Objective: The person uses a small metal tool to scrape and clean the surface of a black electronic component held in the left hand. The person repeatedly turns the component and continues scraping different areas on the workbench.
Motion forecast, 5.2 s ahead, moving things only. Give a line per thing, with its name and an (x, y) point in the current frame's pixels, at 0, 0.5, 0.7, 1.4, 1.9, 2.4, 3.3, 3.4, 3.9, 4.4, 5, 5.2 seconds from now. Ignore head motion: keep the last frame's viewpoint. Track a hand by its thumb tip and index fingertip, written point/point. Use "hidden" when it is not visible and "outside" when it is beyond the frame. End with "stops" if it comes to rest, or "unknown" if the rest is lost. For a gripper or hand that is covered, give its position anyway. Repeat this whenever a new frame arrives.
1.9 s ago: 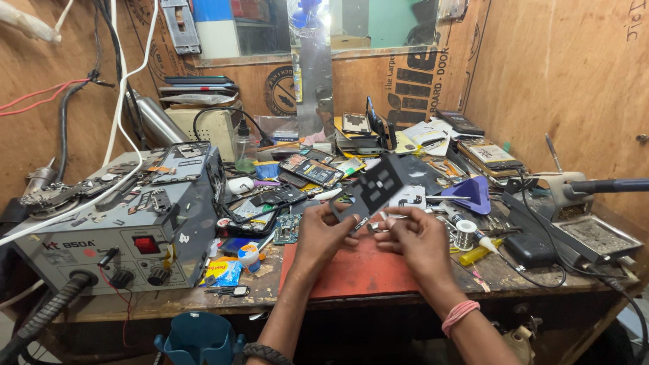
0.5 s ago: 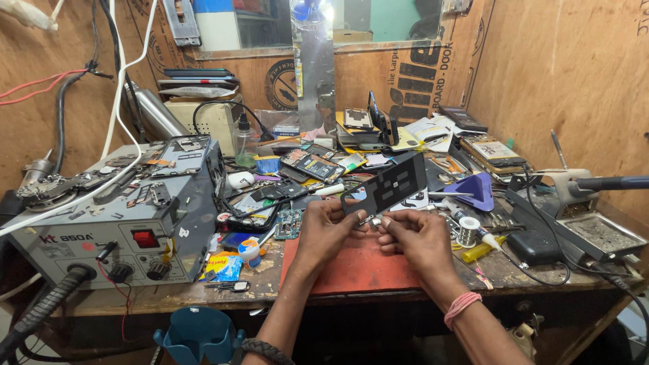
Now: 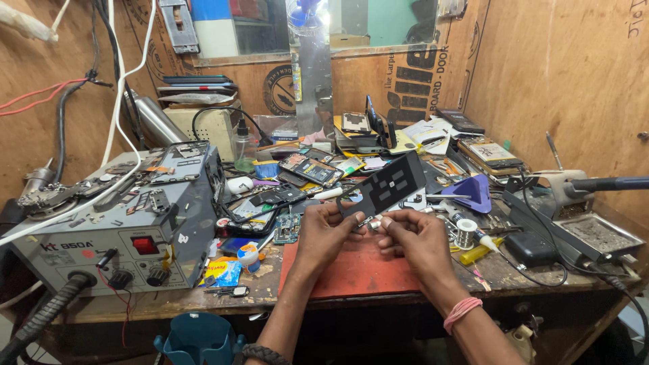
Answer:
black phone back cover: (383, 188) (383, 188) (384, 187) (387, 193) (384, 190) (381, 185) (379, 191) (381, 196) (382, 201) (382, 200) (376, 196) (380, 188)
left hand: (362, 215)/(362, 206) (362, 215)/(363, 205) (362, 215)/(363, 205) (363, 215)/(362, 207) (361, 214)/(361, 207) (360, 212)/(359, 205) (365, 217)/(364, 209) (366, 220)/(368, 211) (364, 223)/(366, 218) (364, 220)/(363, 220) (359, 217)/(358, 211) (360, 212)/(355, 200)
right hand: (386, 221)/(381, 220) (386, 219)/(382, 218) (387, 219)/(384, 218) (385, 224)/(380, 225) (387, 224)/(381, 225) (389, 219)/(383, 223) (378, 225)/(381, 217) (377, 227)/(381, 221) (375, 229)/(383, 227) (376, 228)/(385, 232) (383, 219)/(378, 227) (394, 206)/(382, 224)

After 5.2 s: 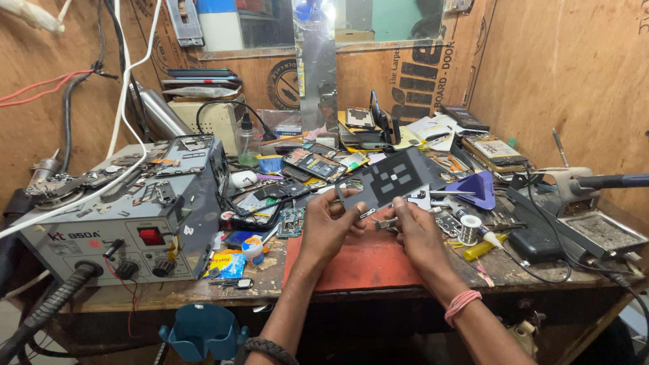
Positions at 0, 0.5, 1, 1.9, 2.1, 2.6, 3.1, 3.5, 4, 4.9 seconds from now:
black phone back cover: (383, 182) (398, 186) (390, 188) (387, 192) (392, 190) (388, 191) (385, 190) (382, 193) (381, 194) (386, 192)
left hand: (362, 206)/(358, 194) (361, 209)/(362, 200) (370, 221)/(367, 221) (365, 215)/(355, 219) (348, 209)/(343, 216) (365, 214)/(361, 211) (362, 215)/(359, 213) (364, 217)/(359, 216) (366, 218)/(357, 220) (355, 212)/(350, 216)
right hand: (397, 201)/(385, 218) (396, 202)/(404, 230) (388, 207)/(397, 237) (382, 211)/(391, 241) (391, 208)/(401, 238) (387, 210)/(397, 240) (385, 209)/(394, 240) (381, 210)/(398, 244) (379, 212)/(381, 240) (381, 210)/(390, 244)

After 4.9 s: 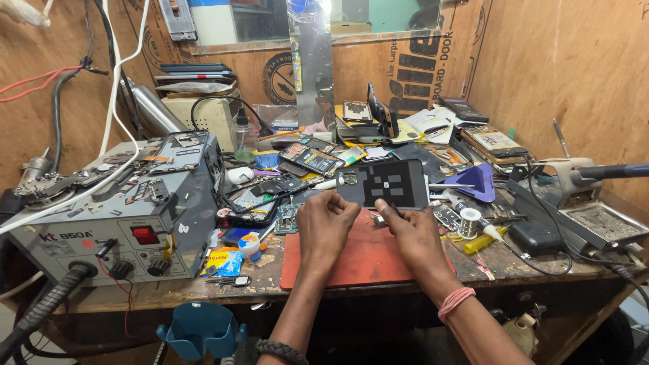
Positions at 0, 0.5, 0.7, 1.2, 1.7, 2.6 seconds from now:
black phone back cover: (382, 185) (386, 181) (385, 183) (361, 157) (367, 161) (397, 191)
left hand: (352, 206)/(346, 210) (362, 202)/(354, 201) (359, 205)/(356, 205) (353, 198)/(349, 200) (359, 202)/(358, 207) (375, 211)/(359, 213)
right hand: (378, 203)/(387, 237) (385, 201)/(399, 233) (382, 203)/(399, 235) (382, 207)/(382, 212) (384, 202)/(383, 218) (378, 206)/(376, 207)

